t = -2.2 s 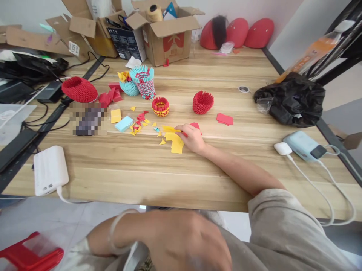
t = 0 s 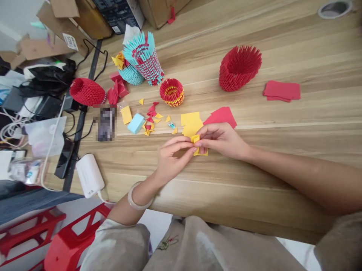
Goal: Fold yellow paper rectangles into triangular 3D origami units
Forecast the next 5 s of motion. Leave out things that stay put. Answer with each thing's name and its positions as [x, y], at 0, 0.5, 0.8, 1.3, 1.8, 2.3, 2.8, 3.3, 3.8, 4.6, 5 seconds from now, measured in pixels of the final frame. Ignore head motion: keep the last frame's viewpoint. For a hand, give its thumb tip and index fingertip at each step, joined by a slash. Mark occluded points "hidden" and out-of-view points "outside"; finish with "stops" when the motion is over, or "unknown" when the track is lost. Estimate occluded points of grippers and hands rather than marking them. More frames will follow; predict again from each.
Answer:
left hand: [196, 150]/[196, 148] [194, 144]/[192, 139] [195, 144]/[194, 140] [194, 144]/[194, 137] [197, 146]/[196, 138] [198, 146]/[198, 140] [198, 145]/[194, 143] [193, 141]/[191, 139] [194, 144]/[191, 136] [192, 145]/[192, 146] [190, 143]/[191, 148]
right hand: [196, 147]/[199, 143] [199, 143]/[198, 143] [197, 144]/[202, 142] [197, 142]/[199, 143] [199, 142]/[201, 143] [199, 137]/[202, 145] [197, 137]/[203, 142] [194, 148]/[197, 150] [196, 143]/[196, 139] [196, 142]/[199, 142] [198, 150]/[194, 150]

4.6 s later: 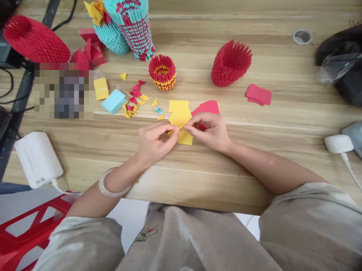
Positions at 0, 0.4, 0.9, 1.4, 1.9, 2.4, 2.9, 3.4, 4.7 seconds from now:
yellow paper folded into a triangular unit: [182, 128] [179, 133] [182, 127] [182, 127] [182, 130] [181, 132] [182, 133] [176, 137] [181, 136]
left hand: [179, 132]/[179, 134] [178, 130]/[178, 135] [182, 133]/[182, 129] [180, 130]/[181, 131] [182, 134]/[181, 133] [187, 140]/[180, 128] [183, 135]/[184, 131] [181, 134]/[180, 132] [180, 135]/[180, 138]
right hand: [184, 129]/[186, 130] [186, 136]/[181, 137] [186, 129]/[184, 126] [186, 130]/[184, 128] [186, 130]/[185, 131] [183, 145]/[181, 130] [189, 128]/[186, 127] [189, 138]/[180, 138] [184, 135]/[183, 134]

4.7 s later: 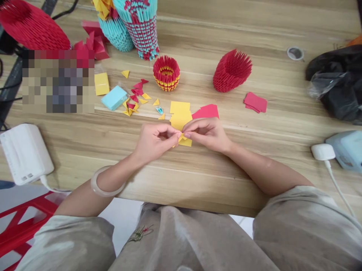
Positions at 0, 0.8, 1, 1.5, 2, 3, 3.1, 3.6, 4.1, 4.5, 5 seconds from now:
yellow paper folded into a triangular unit: [182, 137] [182, 133] [181, 132] [181, 131] [183, 129] [184, 131] [184, 130] [183, 135] [183, 132] [184, 138] [183, 139]
left hand: [181, 136]/[181, 138] [182, 133]/[179, 135] [181, 130]/[179, 129] [183, 131]/[179, 125] [181, 135]/[186, 130] [176, 138]/[174, 144] [177, 138]/[177, 143] [183, 135]/[184, 133] [179, 134]/[184, 132] [182, 137]/[187, 136] [182, 137]/[186, 137]
right hand: [185, 136]/[184, 135] [188, 140]/[179, 140] [189, 140]/[181, 140] [187, 137]/[185, 136] [187, 130]/[189, 131] [185, 132]/[183, 139] [184, 134]/[184, 139] [184, 134]/[185, 143] [189, 127]/[187, 129] [187, 136]/[186, 132] [186, 138]/[187, 134]

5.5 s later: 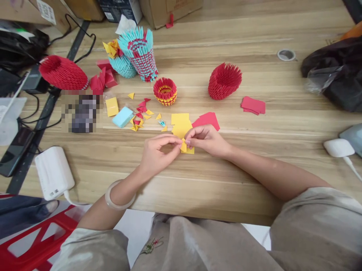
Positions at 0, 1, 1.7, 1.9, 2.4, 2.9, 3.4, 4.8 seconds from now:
left hand: [181, 146]/[184, 144] [182, 144]/[183, 138] [184, 142]/[182, 140] [185, 142]/[181, 139] [184, 142]/[180, 138] [184, 141]/[180, 139] [185, 145]/[178, 136] [180, 151]/[184, 151]
right hand: [184, 144]/[186, 144] [186, 145]/[187, 146] [184, 144]/[188, 143] [186, 144]/[186, 147] [186, 149]/[183, 151] [182, 147]/[185, 148] [181, 148]/[186, 147] [185, 144]/[187, 141]

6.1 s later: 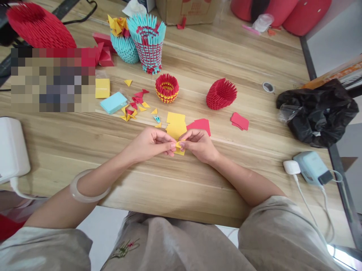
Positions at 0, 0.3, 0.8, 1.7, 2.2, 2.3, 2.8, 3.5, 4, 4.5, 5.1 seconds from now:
yellow paper folded into a triangular unit: [178, 145] [178, 146] [177, 147] [176, 145] [176, 143] [176, 143] [179, 141] [149, 108] [144, 108] [143, 108] [145, 110]
yellow paper rectangle: hidden hidden hidden hidden hidden hidden hidden [180, 138] [181, 141] [180, 139] [177, 145]
left hand: [180, 147]/[177, 149] [180, 148]/[177, 151] [179, 151]/[177, 151] [178, 148]/[175, 149] [179, 151]/[179, 143] [180, 153]/[180, 143] [177, 144]/[179, 142] [150, 110]/[152, 118] [144, 109]/[144, 118] [144, 111]/[143, 121] [180, 143]/[179, 149]
right hand: [180, 145]/[183, 142] [179, 145]/[184, 142] [179, 146]/[183, 143] [179, 146]/[179, 143] [178, 147]/[179, 145] [178, 147]/[180, 144] [180, 143]/[180, 142] [174, 147]/[173, 129] [183, 136]/[177, 136] [178, 143]/[180, 143] [181, 150]/[175, 148]

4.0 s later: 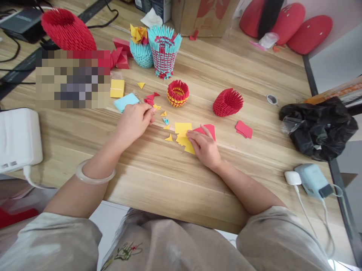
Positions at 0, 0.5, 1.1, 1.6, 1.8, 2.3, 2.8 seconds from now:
yellow paper rectangle: hidden hidden hidden [182, 146] [180, 146] [179, 151] [178, 188]
left hand: [155, 111]/[155, 118] [155, 112]/[153, 121] [190, 145]/[187, 150] [184, 145]/[185, 138] [182, 143]/[182, 135] [180, 136]/[180, 139] [186, 143]/[182, 145]
right hand: [191, 139]/[185, 139] [185, 145]/[186, 145] [189, 152]/[184, 149] [187, 153]/[182, 149] [187, 150]/[182, 150] [195, 140]/[192, 142] [190, 144]/[193, 147]

